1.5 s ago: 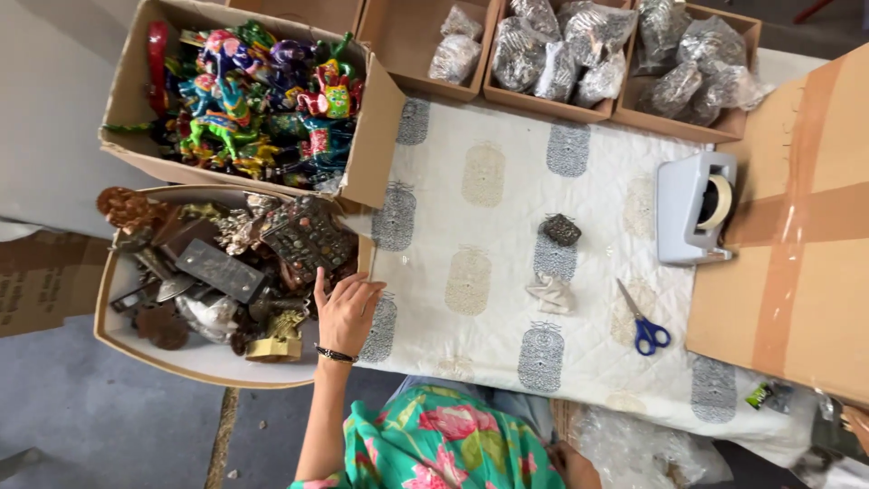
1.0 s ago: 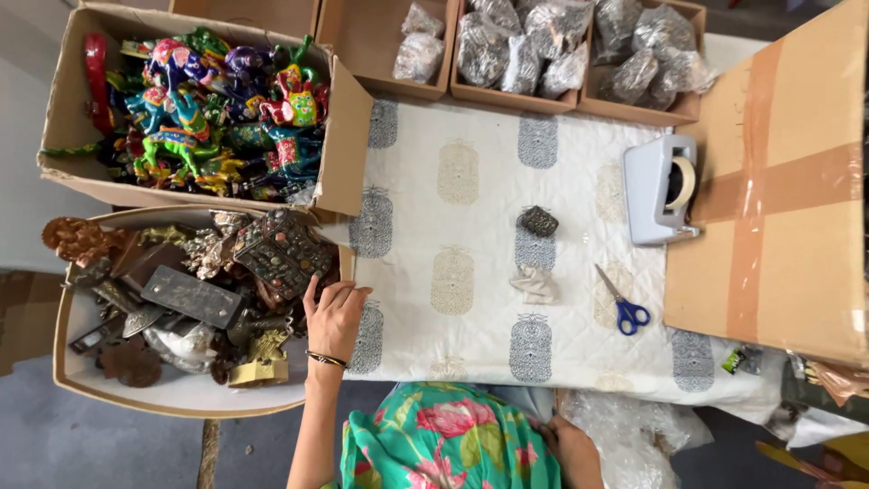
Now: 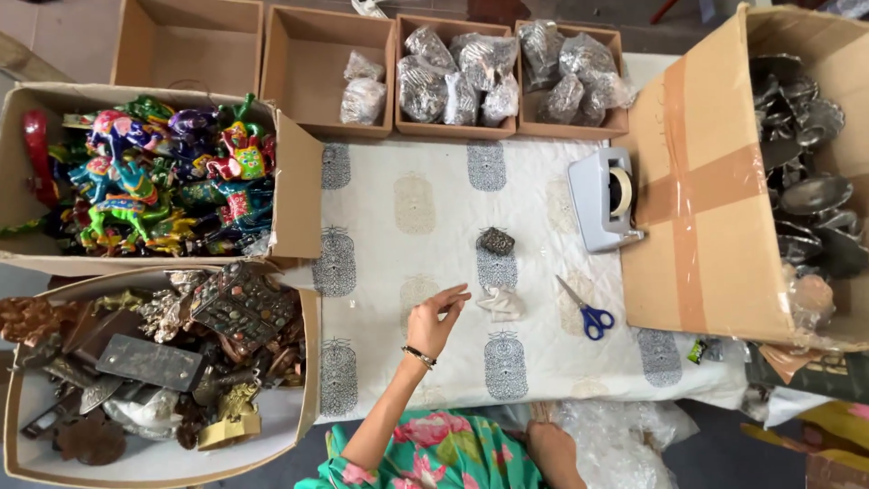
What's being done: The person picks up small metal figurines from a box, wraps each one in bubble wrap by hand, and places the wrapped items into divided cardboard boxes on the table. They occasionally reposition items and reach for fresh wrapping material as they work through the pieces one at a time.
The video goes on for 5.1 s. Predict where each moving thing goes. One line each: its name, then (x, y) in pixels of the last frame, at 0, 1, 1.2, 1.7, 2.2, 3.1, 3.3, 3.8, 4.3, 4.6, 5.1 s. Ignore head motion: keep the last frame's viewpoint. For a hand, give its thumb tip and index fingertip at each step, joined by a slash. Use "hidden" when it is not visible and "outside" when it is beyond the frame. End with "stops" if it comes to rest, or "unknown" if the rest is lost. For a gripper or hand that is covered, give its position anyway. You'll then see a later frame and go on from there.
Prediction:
small dark metal figurine: (496, 242) (496, 242) (496, 242) (496, 242) (496, 242) (467, 292) (468, 289) (459, 287) (473, 289) (480, 286) (469, 287)
small white cloth: (500, 302) (500, 302) (500, 302) (500, 302) (500, 302) (483, 284) (503, 280) (473, 282) (485, 299) (494, 305) (486, 281)
left hand: (460, 301)/(464, 287) (468, 331)/(465, 318) (443, 324)/(449, 311) (414, 318)/(417, 309) (474, 294)/(471, 275) (467, 300)/(455, 282) (466, 301)/(456, 282) (468, 299)/(458, 282) (460, 287)/(460, 287) (474, 294)/(469, 280) (482, 297)/(469, 273)
right hand: (521, 435)/(533, 436) (486, 334)/(489, 326) (600, 289)/(602, 278) (775, 272)/(794, 264) (519, 313)/(528, 291) (495, 297)/(481, 282) (508, 294)/(499, 278) (493, 302)/(484, 284) (471, 307)/(485, 275) (490, 294)/(489, 292) (494, 290)/(492, 278)

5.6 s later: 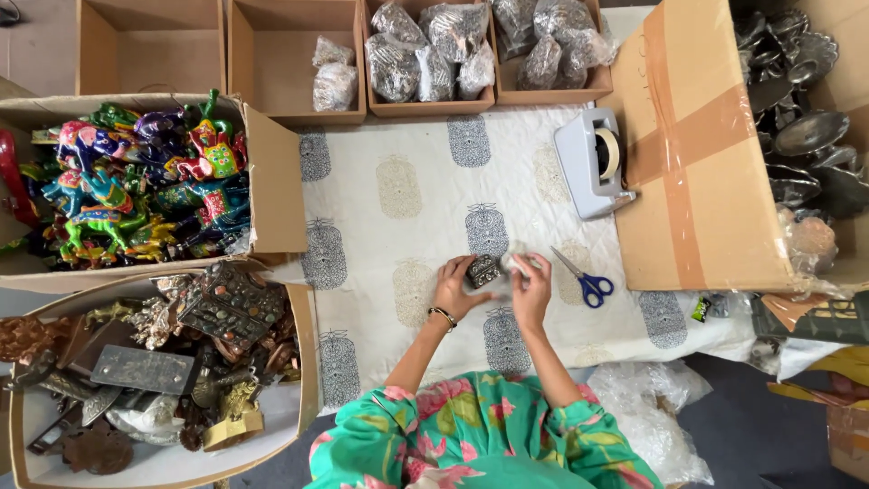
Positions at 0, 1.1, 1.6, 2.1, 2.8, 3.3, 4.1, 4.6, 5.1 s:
small white cloth: (515, 264) (491, 270) (521, 276) (531, 279) (528, 273) (511, 265) (489, 262) (512, 272) (476, 257)
left hand: (489, 289)/(474, 256) (486, 289)/(477, 262) (484, 291)/(479, 263) (472, 266)/(469, 246) (470, 291)/(476, 263) (486, 289)/(476, 271) (483, 285)/(473, 265) (479, 277)/(472, 247) (472, 274)/(464, 251)
right hand: (516, 270)/(519, 254) (506, 284)/(491, 272) (528, 280)/(515, 268) (536, 282)/(526, 272) (525, 281)/(526, 267) (510, 274)/(504, 264) (506, 275)/(497, 259) (524, 282)/(516, 270) (486, 263)/(481, 254)

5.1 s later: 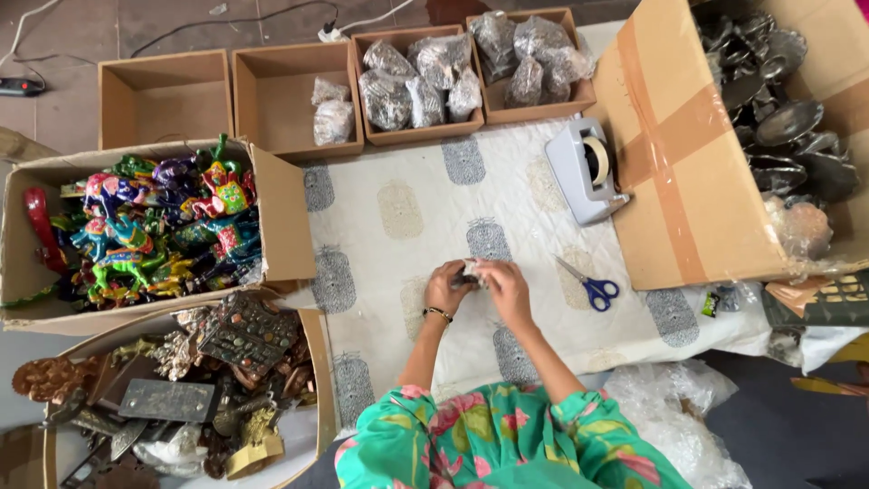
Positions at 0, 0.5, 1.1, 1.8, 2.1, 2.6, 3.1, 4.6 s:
small white cloth: (472, 268) (471, 271) (478, 258) (496, 269) (496, 265) (499, 270) (471, 269) (485, 265)
right hand: (484, 274)/(478, 266) (484, 268)/(473, 252) (483, 256)/(477, 245) (488, 258)/(488, 260) (484, 257)/(485, 259) (491, 260)/(488, 259) (468, 267)/(469, 262) (489, 258)/(487, 250)

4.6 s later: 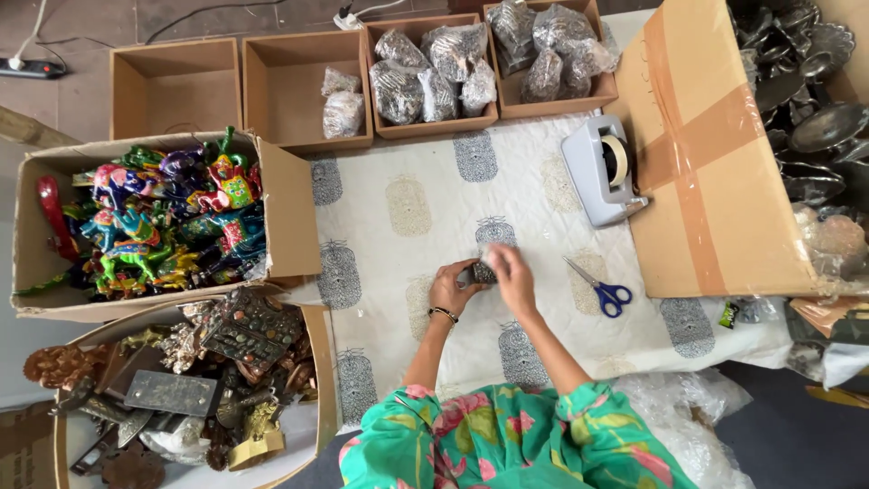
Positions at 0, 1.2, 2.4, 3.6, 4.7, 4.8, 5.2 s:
small dark metal figurine: (479, 273) (466, 274) (465, 274) (494, 268) (487, 257) (489, 257) (481, 263)
small white cloth: (493, 259) (474, 265) (475, 264) (527, 261) stops
left hand: (486, 287)/(477, 258) (481, 285)/(469, 263) (482, 282)/(473, 258) (493, 280)/(486, 254) (484, 270)/(473, 244) (485, 272)/(475, 247) (471, 280)/(459, 257)
right hand: (497, 253)/(496, 245) (477, 259)/(474, 252) (497, 270)/(486, 260) (530, 294)/(553, 262) (520, 283)/(542, 251) (521, 285)/(544, 253) (513, 291)/(534, 262)

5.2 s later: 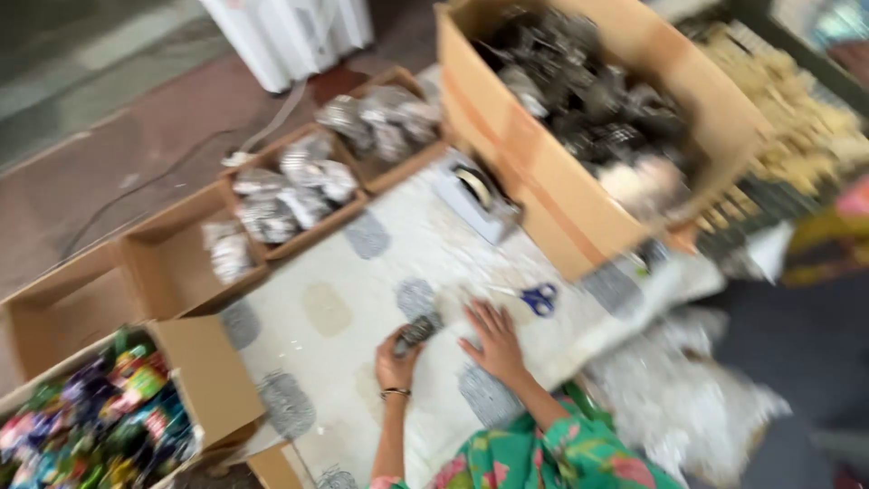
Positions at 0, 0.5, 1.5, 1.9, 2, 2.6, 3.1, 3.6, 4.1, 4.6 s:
small dark metal figurine: (418, 330) (405, 343) stops
small clear bubble wrap piece: hidden hidden hidden hidden hidden (746, 451) (612, 428) (614, 425) (492, 397) (456, 384)
left hand: (424, 345)/(405, 328) (416, 356)/(399, 335) (415, 357)/(395, 336) (417, 355)/(394, 335) (417, 355)/(396, 335) (424, 356)/(390, 325) (626, 455)/(626, 420) (601, 437)/(608, 434) (495, 407)/(504, 385) (464, 418)/(432, 355)
right hand: (462, 342)/(470, 308) (458, 352)/(468, 317) (620, 483)/(623, 488) (701, 483)/(687, 469) outside/(724, 477) (786, 485)/(757, 453) (616, 454)/(620, 463) (643, 430)/(637, 431) (667, 410)/(707, 424) (453, 394)/(463, 371)

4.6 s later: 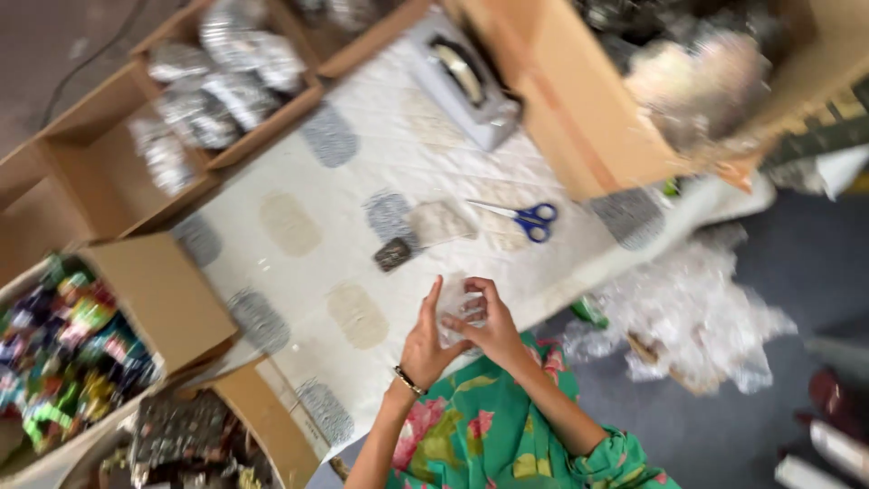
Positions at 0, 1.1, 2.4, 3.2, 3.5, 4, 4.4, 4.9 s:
small clear bubble wrap piece: (459, 304) (407, 307) (372, 307) (380, 317) (383, 316) (383, 320) (394, 307) (400, 307)
left hand: (468, 340)/(430, 277) (373, 307)/(363, 304) (335, 299)/(325, 302) (353, 325)/(348, 311) (358, 322)/(361, 313) (375, 314)/(353, 321) (356, 303)/(358, 304) (350, 317)/(301, 297)
right hand: (457, 313)/(468, 287) (439, 280)/(420, 275) (398, 299)/(385, 276) (394, 309)/(381, 297) (395, 299)/(391, 293) (387, 295)/(385, 286) (403, 268)/(408, 268) (409, 274)/(408, 274)

